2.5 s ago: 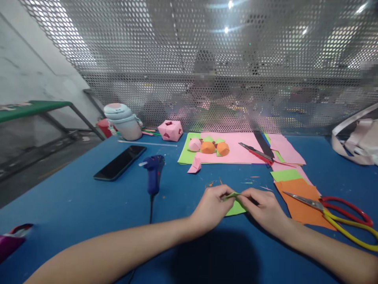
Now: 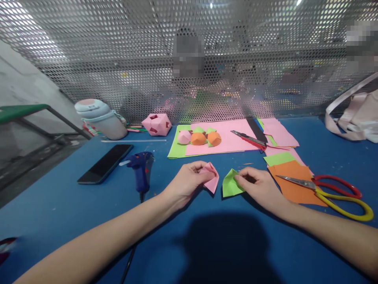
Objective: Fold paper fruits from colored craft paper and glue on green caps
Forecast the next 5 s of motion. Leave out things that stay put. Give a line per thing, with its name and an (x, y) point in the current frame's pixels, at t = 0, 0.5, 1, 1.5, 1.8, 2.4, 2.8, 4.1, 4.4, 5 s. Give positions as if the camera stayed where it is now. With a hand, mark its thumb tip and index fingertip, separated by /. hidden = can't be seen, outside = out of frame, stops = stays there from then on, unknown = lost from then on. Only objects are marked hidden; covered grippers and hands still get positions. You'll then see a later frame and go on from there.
folded green paper piece: (232, 185) (233, 178) (234, 184) (230, 184) (228, 184) (224, 183) (222, 187) (222, 181) (226, 185) (227, 182)
folded pink paper piece: (210, 178) (221, 189) (225, 188) (222, 184) (226, 189) (230, 188) (231, 193) (226, 191) (227, 190) (229, 189)
left hand: (217, 175)/(215, 172) (224, 180)/(222, 180) (225, 181)/(220, 174) (222, 179)/(228, 177) (228, 183)/(234, 179) (232, 188)/(238, 179) (230, 192)/(237, 178) (226, 183)/(223, 188) (225, 183)/(221, 190) (228, 183)/(229, 186)
right hand: (238, 177)/(239, 184) (238, 174)/(243, 178) (231, 178)/(237, 183) (233, 185)/(235, 184) (235, 183)/(237, 188) (238, 181)/(232, 181) (238, 183)/(230, 182) (231, 186)/(236, 187) (236, 180)/(229, 184) (237, 179)/(227, 179)

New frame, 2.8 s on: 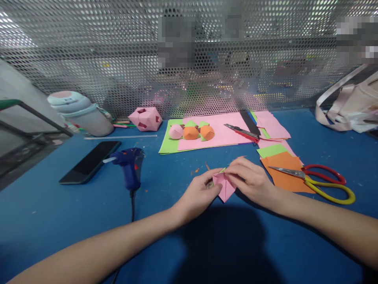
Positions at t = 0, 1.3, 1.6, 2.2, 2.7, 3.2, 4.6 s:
left hand: (223, 185)/(230, 171) (219, 176)/(216, 181) (218, 176)/(214, 183) (220, 176)/(222, 179) (218, 173)/(226, 172) (217, 172)/(225, 173) (220, 173)/(221, 175)
right hand: (231, 175)/(223, 175) (223, 179)/(229, 180) (228, 172)/(222, 177) (230, 172)/(220, 172) (229, 171)/(220, 172) (232, 168)/(232, 172) (228, 172)/(227, 173)

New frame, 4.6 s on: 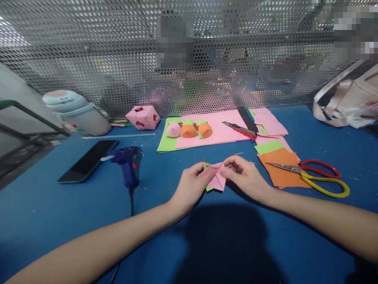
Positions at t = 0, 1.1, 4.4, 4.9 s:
folded green paper piece: (211, 176) (211, 178) hidden (181, 170)
folded pink paper piece: (217, 177) (216, 178) hidden (175, 174)
blue hot glue gun: (128, 162) (128, 162) (194, 167) (198, 193)
right hand: (225, 168)/(224, 169) (221, 175)/(228, 180) (196, 176)/(193, 176) (205, 201)/(205, 194)

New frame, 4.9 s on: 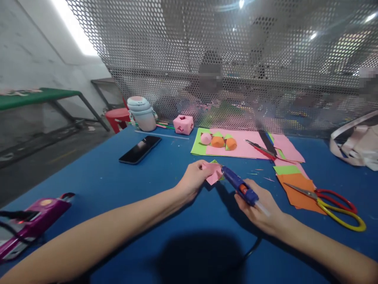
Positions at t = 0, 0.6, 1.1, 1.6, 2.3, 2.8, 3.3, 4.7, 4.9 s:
folded pink paper piece: (213, 173) (215, 179) (216, 179) (216, 180) (216, 180) (215, 180) (216, 181) stops
left hand: (218, 170)/(214, 168) (220, 174)/(216, 174) (220, 177)/(216, 176) (222, 175)/(216, 176) (222, 177)/(217, 177) stops
right hand: (239, 197)/(239, 192) (239, 201)/(236, 193) (238, 201)/(236, 193) (239, 202)/(237, 194) (238, 202)/(237, 194) (240, 201)/(238, 194) (240, 203)/(238, 197) stops

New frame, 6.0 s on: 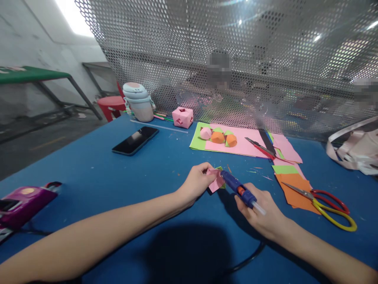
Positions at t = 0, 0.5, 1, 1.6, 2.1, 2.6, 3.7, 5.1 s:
folded green paper piece: (220, 175) (220, 174) (220, 173) (220, 173) (216, 169) (226, 190) (244, 226) (243, 231)
folded pink paper piece: (216, 180) (216, 179) (215, 179) (215, 179) (212, 172) (220, 191) (238, 225) (238, 230)
blue hot glue gun: (239, 189) (239, 190) (238, 188) (238, 189) (248, 172) (246, 177) stops
left hand: (219, 174)/(216, 176) (219, 175)/(214, 176) (218, 174)/(214, 175) (219, 176)/(214, 175) (214, 174)/(213, 169) (226, 191)/(221, 187) (238, 212)/(240, 210) (237, 212)/(237, 215)
right hand: (239, 200)/(241, 199) (241, 201)/(242, 201) (241, 201)/(242, 200) (239, 200)/(239, 197) (244, 180)/(244, 181) (269, 193)/(277, 199) (250, 214)/(248, 219) (249, 217)/(243, 220)

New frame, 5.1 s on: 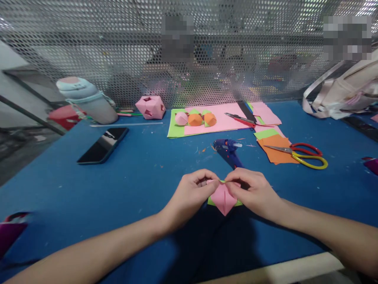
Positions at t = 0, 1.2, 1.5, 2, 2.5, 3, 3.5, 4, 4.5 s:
folded green paper piece: (227, 196) (227, 203) (228, 202) (228, 197) (221, 198) (222, 208) (223, 211) (221, 215) (221, 217)
folded pink paper piece: (223, 197) (222, 204) (221, 201) (219, 195) (218, 189) (222, 197) (222, 201) (221, 204) (222, 207)
left hand: (219, 183)/(220, 185) (221, 187)/(223, 194) (220, 185)/(224, 190) (220, 182)/(222, 187) (216, 173)/(221, 174) (221, 180)/(221, 184) (220, 182)/(225, 186) (221, 183)/(223, 192) (220, 186)/(223, 192)
right hand: (232, 183)/(226, 187) (228, 188)/(227, 195) (227, 185)/(227, 192) (229, 188)/(224, 190) (231, 178)/(224, 177) (227, 182)/(223, 185) (227, 184)/(225, 188) (226, 187)/(226, 192) (228, 188)/(228, 193)

